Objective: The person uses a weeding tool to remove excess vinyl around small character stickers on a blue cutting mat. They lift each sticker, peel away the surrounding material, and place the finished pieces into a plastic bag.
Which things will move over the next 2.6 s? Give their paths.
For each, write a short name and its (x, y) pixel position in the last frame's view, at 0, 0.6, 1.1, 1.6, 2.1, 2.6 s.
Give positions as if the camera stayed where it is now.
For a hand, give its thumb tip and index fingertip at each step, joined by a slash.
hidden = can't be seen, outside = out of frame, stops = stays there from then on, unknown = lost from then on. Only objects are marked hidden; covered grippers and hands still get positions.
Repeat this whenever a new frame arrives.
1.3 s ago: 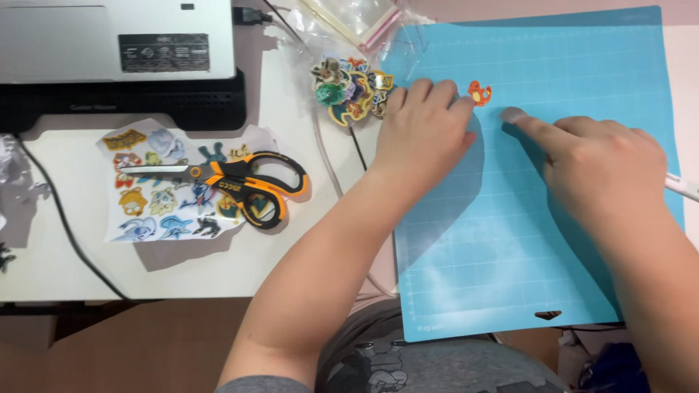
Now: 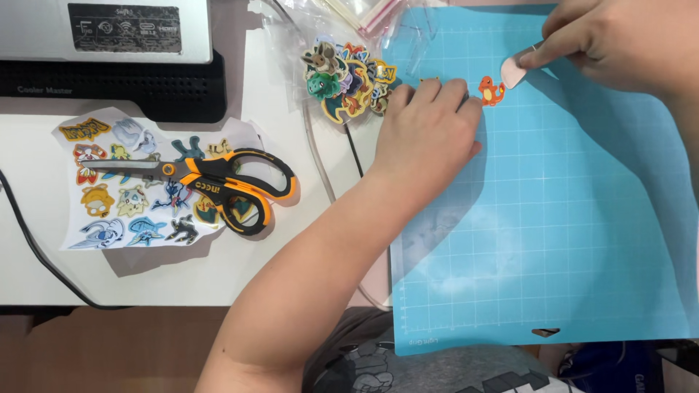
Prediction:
Cricut spatula tool with white handle: (514, 71) (514, 75) (515, 77) (514, 88) (508, 104) (501, 109)
left hand: (470, 146)/(466, 112) (469, 151)/(464, 114) (468, 147)/(465, 114) (471, 150)/(465, 114) (471, 150)/(465, 114) (471, 144)/(477, 93)
right hand: (567, 34)/(523, 57) (566, 43)/(521, 61) (563, 47)/(524, 65) (544, 64)/(525, 78) (556, 86)/(519, 96) (551, 131)/(504, 109)

